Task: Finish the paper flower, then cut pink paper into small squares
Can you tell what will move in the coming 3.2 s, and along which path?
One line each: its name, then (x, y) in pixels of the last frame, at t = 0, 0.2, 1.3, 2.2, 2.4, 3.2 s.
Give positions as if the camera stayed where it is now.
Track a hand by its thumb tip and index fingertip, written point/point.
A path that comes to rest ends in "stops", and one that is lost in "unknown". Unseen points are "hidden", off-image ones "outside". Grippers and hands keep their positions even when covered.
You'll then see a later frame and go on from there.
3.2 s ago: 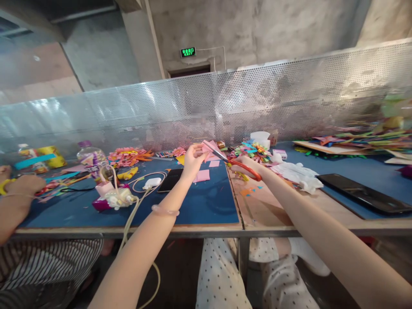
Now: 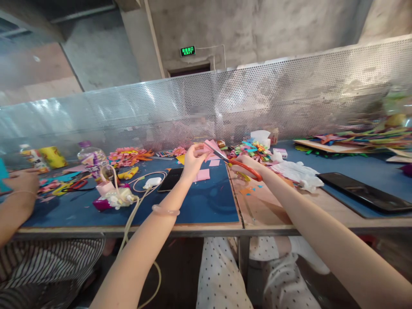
red-handled scissors: (234, 161) (234, 161) (233, 162) (233, 161) (232, 162) (248, 147)
right hand: (232, 170)/(236, 171) (231, 170)/(236, 171) (233, 169)/(238, 173) (233, 169)/(238, 173) (231, 169)/(237, 172) (236, 151)/(245, 154)

